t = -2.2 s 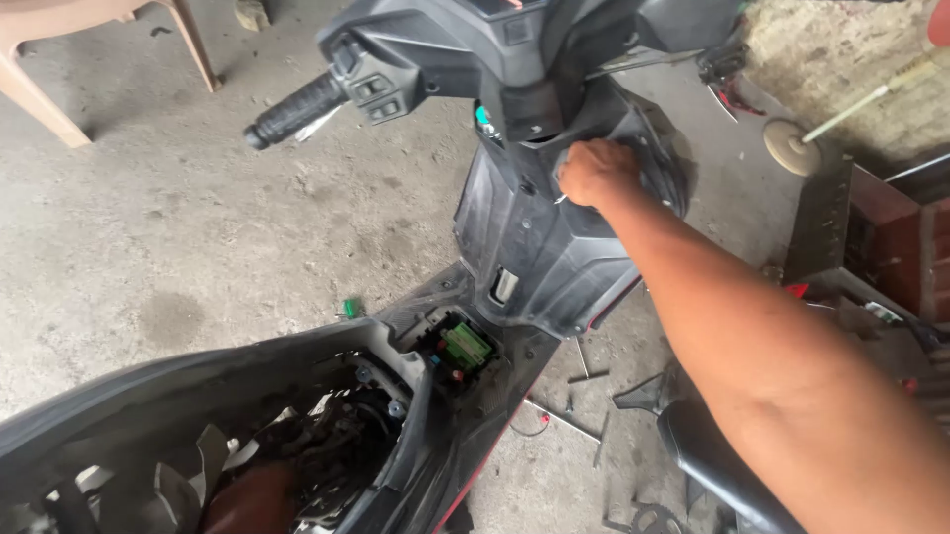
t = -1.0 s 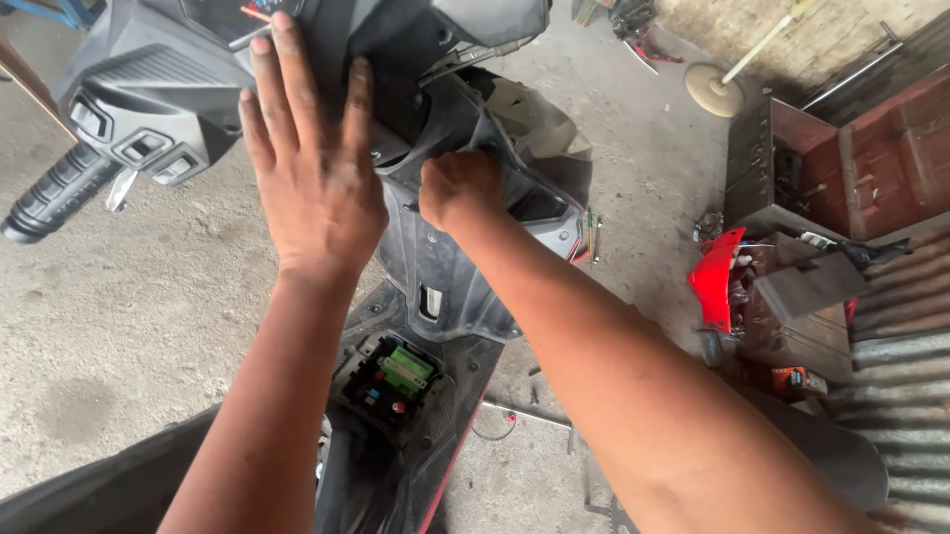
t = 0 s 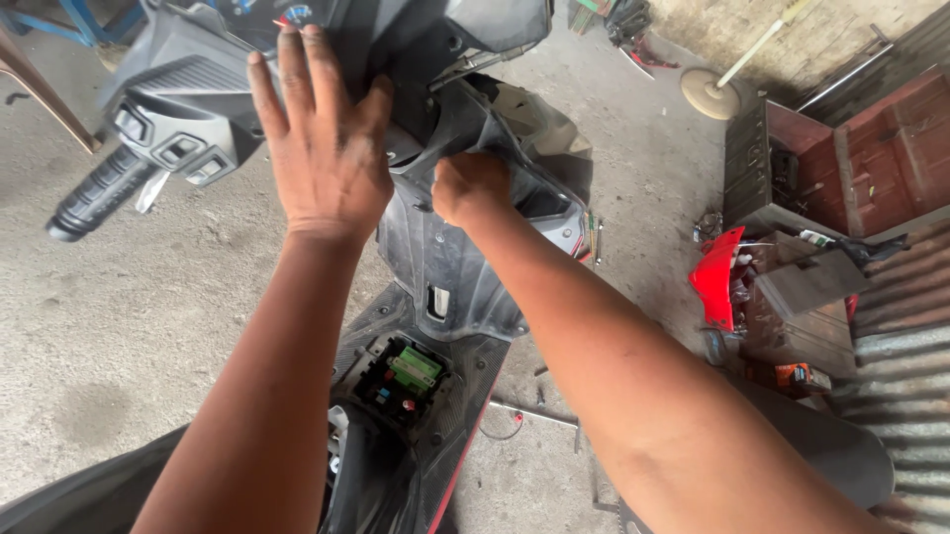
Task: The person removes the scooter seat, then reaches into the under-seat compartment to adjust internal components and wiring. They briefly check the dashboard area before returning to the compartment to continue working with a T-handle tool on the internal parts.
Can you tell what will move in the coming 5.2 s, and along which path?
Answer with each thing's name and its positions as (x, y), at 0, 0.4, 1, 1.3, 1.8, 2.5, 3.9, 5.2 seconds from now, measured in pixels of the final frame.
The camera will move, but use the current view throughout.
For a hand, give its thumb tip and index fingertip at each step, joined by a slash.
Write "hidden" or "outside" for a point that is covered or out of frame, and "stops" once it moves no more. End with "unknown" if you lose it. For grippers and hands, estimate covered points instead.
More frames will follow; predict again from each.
ignition key with key ring: hidden hidden (450, 216) hidden hidden hidden (446, 192) (450, 190)
left hand: (360, 125)/(376, 86) (369, 124)/(374, 105) (361, 113)/(373, 98) (361, 117)/(376, 98) (361, 112)/(371, 97) (358, 114)/(367, 96) (356, 121)/(364, 100) (356, 123)/(362, 104)

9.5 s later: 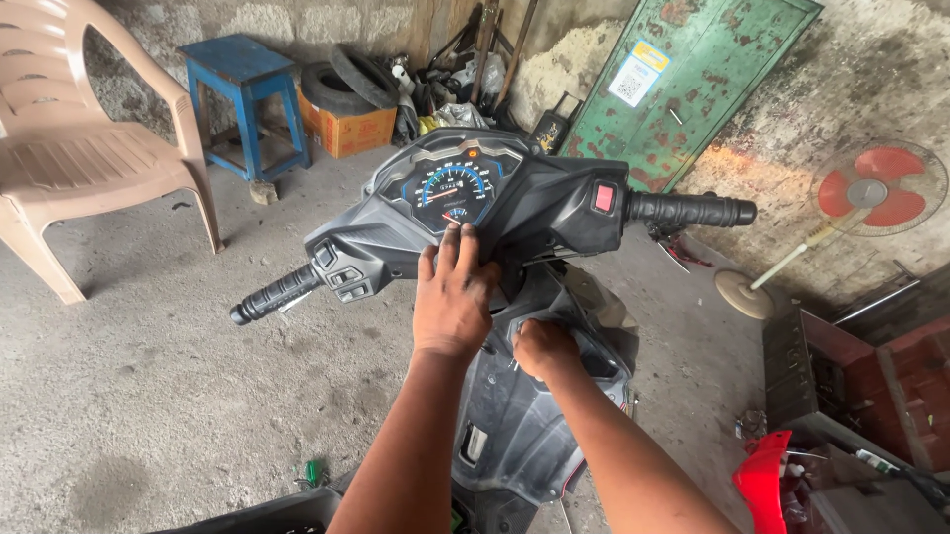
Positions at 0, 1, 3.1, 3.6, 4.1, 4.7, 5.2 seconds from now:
left hand: (482, 286)/(488, 273) (485, 307)/(492, 286) outside outside outside outside outside

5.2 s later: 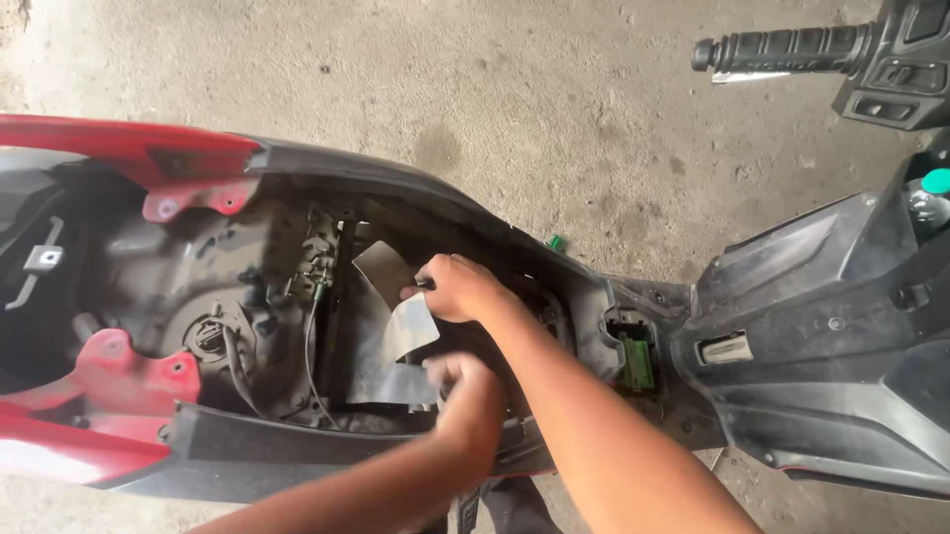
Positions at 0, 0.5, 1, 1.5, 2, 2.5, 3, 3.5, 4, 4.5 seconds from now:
dusty black rubber flap: (389, 319) (381, 293) (347, 270) (340, 282) (341, 282) (339, 277) (341, 278) (341, 279) (347, 281) (357, 288)
left hand: (439, 418)/(439, 404) (423, 347)/(434, 318) (403, 319)/(422, 288) (401, 319)/(412, 310) (415, 318)/(422, 313) (412, 319)/(419, 313) (414, 322)/(419, 321) (413, 324)/(417, 324) (415, 323)/(419, 325) (416, 328)/(410, 332)
right hand: (397, 297)/(419, 284) (397, 275)/(431, 265) (476, 304)/(494, 278) (511, 339)/(519, 313) (501, 351)/(495, 316) (508, 354)/(516, 338) (488, 361)/(483, 331) (499, 352)/(512, 331) (547, 318)/(541, 312) (556, 358)/(557, 351)

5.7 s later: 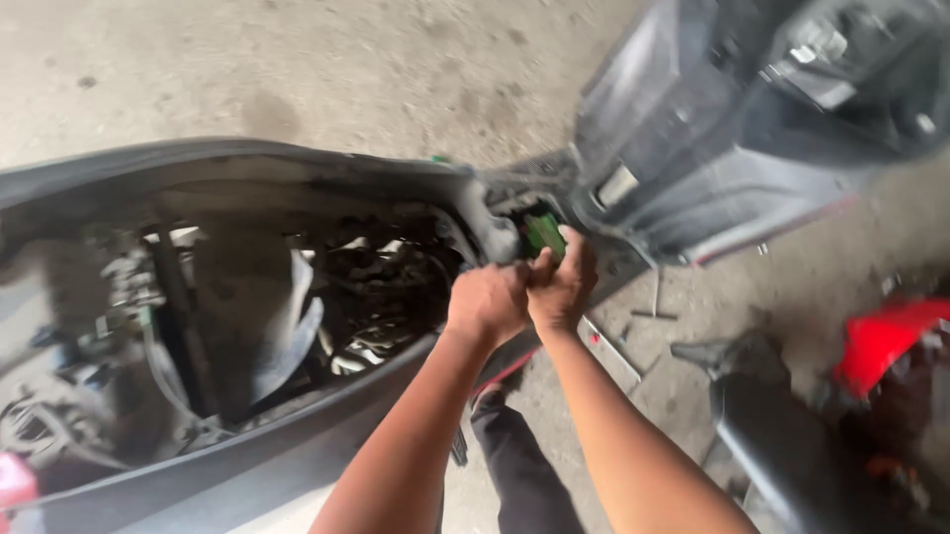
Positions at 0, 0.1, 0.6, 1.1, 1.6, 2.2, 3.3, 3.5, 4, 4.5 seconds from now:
silver T-handle socket wrench: (613, 349) (613, 349) (613, 349) (613, 349) (613, 355) (615, 371) (437, 260) (391, 247) (384, 240) (352, 239)
left hand: (517, 290)/(515, 283) (535, 329)/(535, 318) (541, 482)/(545, 473) (591, 491)/(588, 479) (599, 434)/(595, 432) (575, 446)/(572, 442) (376, 285)/(379, 259) (398, 279)/(394, 276) (391, 265)/(386, 262) (381, 297)/(381, 285)
right hand: (539, 249)/(552, 231) (563, 283)/(579, 265) (630, 439)/(639, 428) (655, 440)/(649, 440) (630, 399)/(635, 388) (611, 419)/(619, 417) (461, 260)/(485, 271) (379, 250)/(405, 247) (357, 239)/(378, 236) (326, 249)/(338, 234)

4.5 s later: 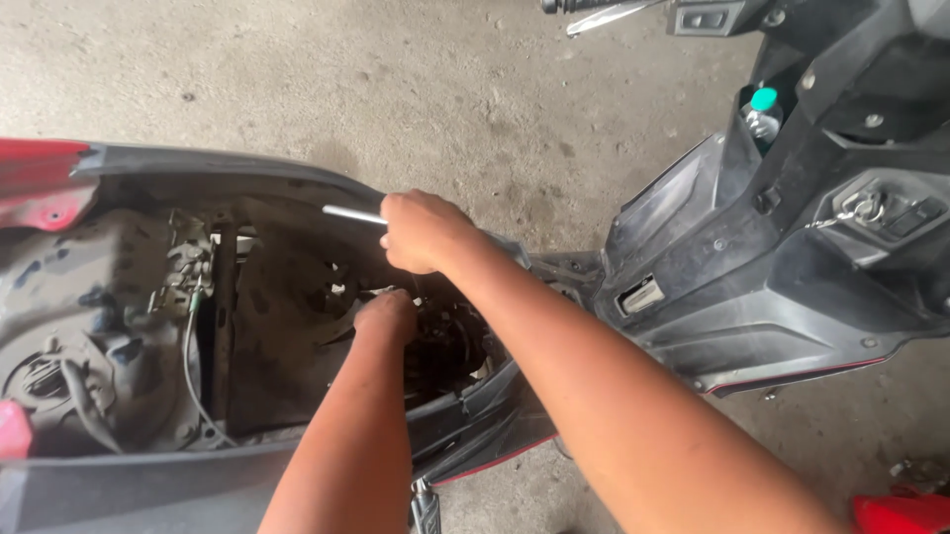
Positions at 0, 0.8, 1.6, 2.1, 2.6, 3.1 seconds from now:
silver T-handle socket wrench: (398, 252) (423, 280) (454, 275) (366, 310) (355, 301) (369, 283)
left hand: (402, 319)/(405, 308) (428, 334)/(433, 331) (422, 339)/(420, 336) (390, 296)/(390, 295) (398, 293)/(389, 281) (417, 290)/(406, 280)
right hand: (388, 244)/(402, 236) (395, 242)/(400, 241) (452, 246)/(463, 250) (378, 297)/(373, 285) (363, 282)/(354, 280) (354, 286)/(369, 267)

